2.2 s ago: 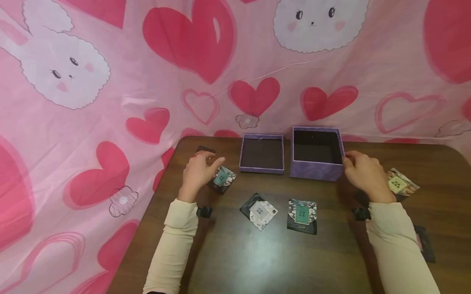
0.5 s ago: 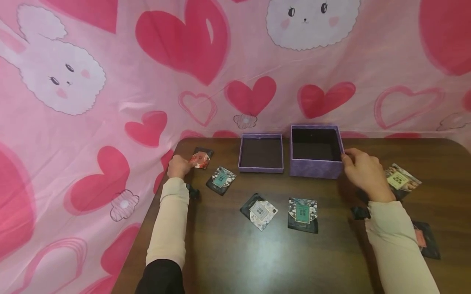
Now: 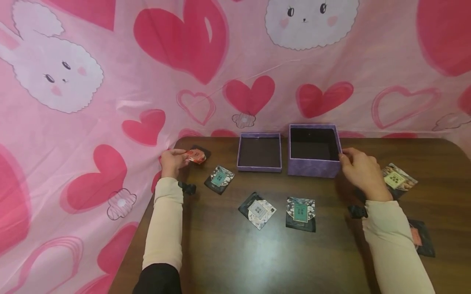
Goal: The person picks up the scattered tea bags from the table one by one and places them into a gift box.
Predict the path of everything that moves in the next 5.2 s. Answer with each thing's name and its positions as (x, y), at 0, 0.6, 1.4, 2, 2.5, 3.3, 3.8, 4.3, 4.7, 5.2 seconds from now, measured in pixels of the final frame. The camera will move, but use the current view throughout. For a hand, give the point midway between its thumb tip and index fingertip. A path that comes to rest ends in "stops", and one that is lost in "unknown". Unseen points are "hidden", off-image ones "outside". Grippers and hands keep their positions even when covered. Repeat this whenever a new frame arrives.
red and black tea bag: (197, 155) (209, 143) (251, 137) (287, 141) (306, 160) stops
left hand: (185, 154) (197, 141) (239, 133) (275, 134) (294, 133) (253, 139) (219, 149) (202, 165) (203, 184) (200, 183)

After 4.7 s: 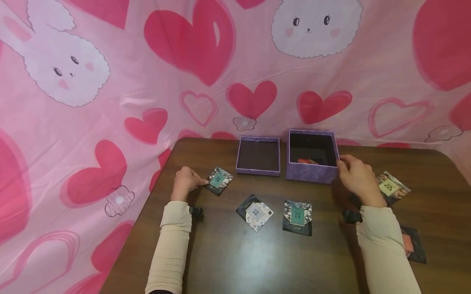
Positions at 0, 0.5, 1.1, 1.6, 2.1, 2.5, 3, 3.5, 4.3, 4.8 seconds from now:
teal and black tea bag: (219, 180) (214, 180) (214, 177) (216, 179) (216, 176) (221, 168) (241, 160) (261, 152) (284, 147) (300, 144)
left hand: (203, 185) (200, 183) (199, 181) (200, 182) (201, 177) (205, 170) (226, 161) (245, 153) (269, 147) (285, 144)

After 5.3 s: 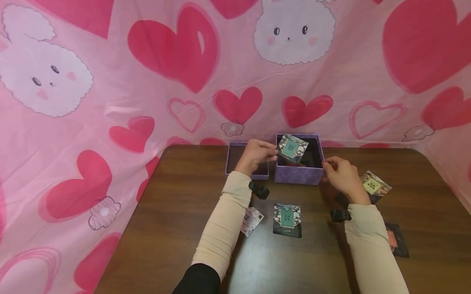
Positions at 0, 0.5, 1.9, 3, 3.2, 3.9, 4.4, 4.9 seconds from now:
teal and black tea bag: (291, 149) (292, 150) (294, 162) stops
left hand: (279, 150) (279, 151) (253, 174) (244, 205) stops

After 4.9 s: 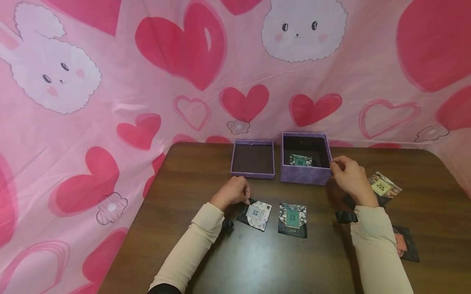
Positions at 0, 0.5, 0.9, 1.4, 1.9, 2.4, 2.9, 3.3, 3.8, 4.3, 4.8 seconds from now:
white and black tea bag: (255, 214) (255, 212) (256, 213) (262, 206) (272, 195) (281, 185) (291, 170) (297, 160) (304, 150) (306, 150) (301, 160)
left hand: (248, 203) (248, 198) (250, 197) (255, 190) (264, 180) (273, 170) (281, 158) (285, 152) (291, 146) (297, 145) (296, 147)

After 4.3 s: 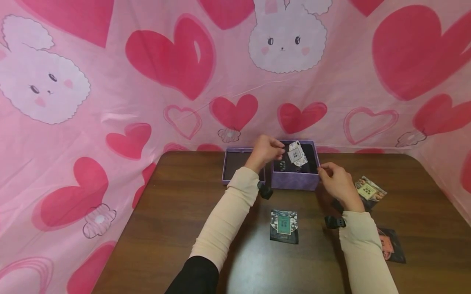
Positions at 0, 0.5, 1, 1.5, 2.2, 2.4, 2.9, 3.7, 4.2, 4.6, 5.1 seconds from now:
white and black tea bag: (294, 156) (288, 167) stops
left hand: (285, 151) (285, 153) (280, 159) (278, 179) (276, 212) (275, 218) (274, 220) (274, 217) (277, 217) stops

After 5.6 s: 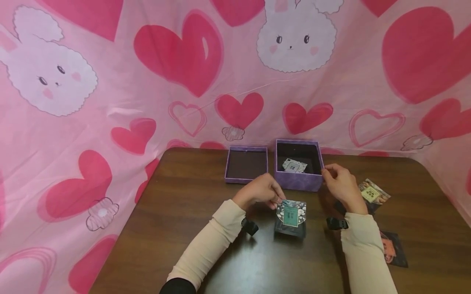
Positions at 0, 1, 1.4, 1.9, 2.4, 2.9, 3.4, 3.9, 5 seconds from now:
green and black tea bag: (291, 218) (294, 169) (292, 162) (293, 158) (295, 156) (291, 161) (290, 165) stops
left hand: (283, 203) (283, 161) (280, 155) (281, 152) (285, 150) (290, 152) (287, 148) (278, 154) (280, 164)

